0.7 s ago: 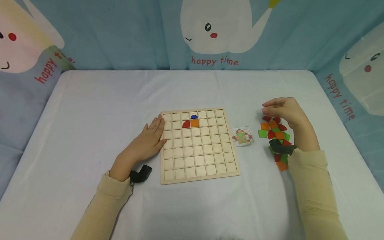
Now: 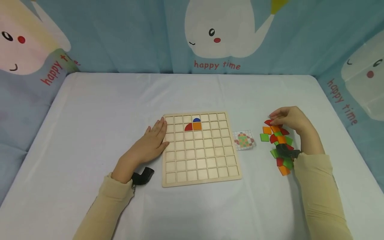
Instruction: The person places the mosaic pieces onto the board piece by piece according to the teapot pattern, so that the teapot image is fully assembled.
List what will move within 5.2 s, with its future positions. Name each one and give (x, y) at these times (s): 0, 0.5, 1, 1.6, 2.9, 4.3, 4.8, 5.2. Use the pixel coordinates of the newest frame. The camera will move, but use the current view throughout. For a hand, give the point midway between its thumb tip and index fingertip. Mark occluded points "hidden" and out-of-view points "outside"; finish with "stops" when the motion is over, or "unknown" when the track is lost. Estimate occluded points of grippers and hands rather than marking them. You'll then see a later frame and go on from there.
red quarter-circle tile: (269, 123) (268, 122) (268, 122) (269, 123) (270, 116) (252, 117) (232, 118) (219, 119)
right hand: (268, 119) (267, 123) (267, 123) (267, 124) (269, 114) (251, 117) (232, 118) (218, 119)

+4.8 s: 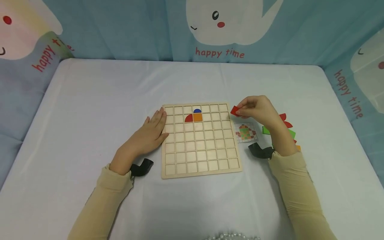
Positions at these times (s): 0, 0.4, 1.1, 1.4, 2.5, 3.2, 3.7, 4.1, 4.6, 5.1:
red quarter-circle tile: (235, 111) (221, 112) (209, 116) stops
right hand: (234, 111) (220, 112) (207, 115) (206, 115) (204, 116) (208, 115) (238, 113) (263, 114) (268, 123) (266, 128)

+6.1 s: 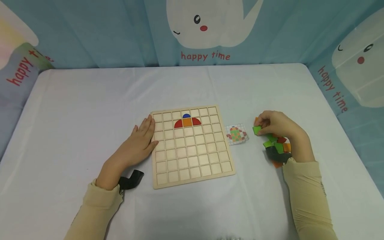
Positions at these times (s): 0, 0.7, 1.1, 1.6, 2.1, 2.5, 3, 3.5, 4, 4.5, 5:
green square tile: (257, 130) (257, 128) (258, 121) (258, 119) (257, 119) (258, 118) (258, 117) (252, 116) (250, 117) (241, 116) (216, 117)
right hand: (255, 132) (255, 129) (257, 123) (259, 119) (258, 119) (260, 118) (260, 116) (252, 116) (250, 116) (239, 115) (214, 115)

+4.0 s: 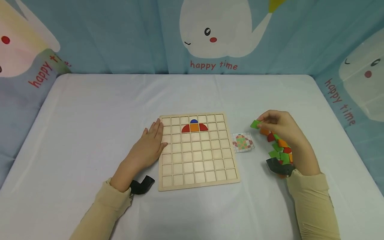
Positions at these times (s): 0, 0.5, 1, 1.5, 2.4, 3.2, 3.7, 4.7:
green square tile: (256, 124) (247, 122) (222, 123) (203, 126) (189, 132) stops
right hand: (256, 124) (245, 122) (220, 121) (201, 124) (186, 130) (187, 129) (187, 129) (200, 126)

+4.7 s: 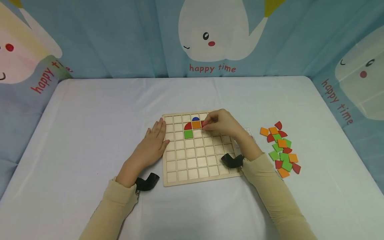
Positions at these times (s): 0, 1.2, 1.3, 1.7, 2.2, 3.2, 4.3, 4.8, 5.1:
green square tile: (288, 143) (288, 143) (288, 143) (288, 143) (288, 143) (287, 142) (284, 140) (284, 139) (283, 136)
right hand: (200, 127) (264, 130) (266, 130) (274, 128) (281, 130) (284, 144) (281, 142) (282, 142) (281, 139)

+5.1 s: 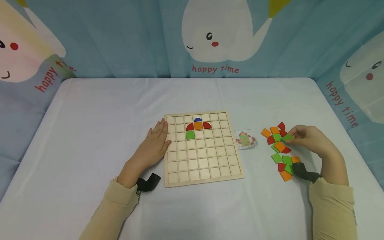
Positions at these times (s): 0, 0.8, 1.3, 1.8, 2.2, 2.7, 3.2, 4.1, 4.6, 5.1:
green square tile: (287, 138) (285, 132) (279, 126) (267, 124) (259, 122) (245, 120) (233, 120) (210, 125) (203, 129) (201, 133)
right hand: (284, 141) (285, 134) (279, 127) (268, 124) (257, 121) (243, 120) (231, 120) (208, 125) (200, 128) (199, 130)

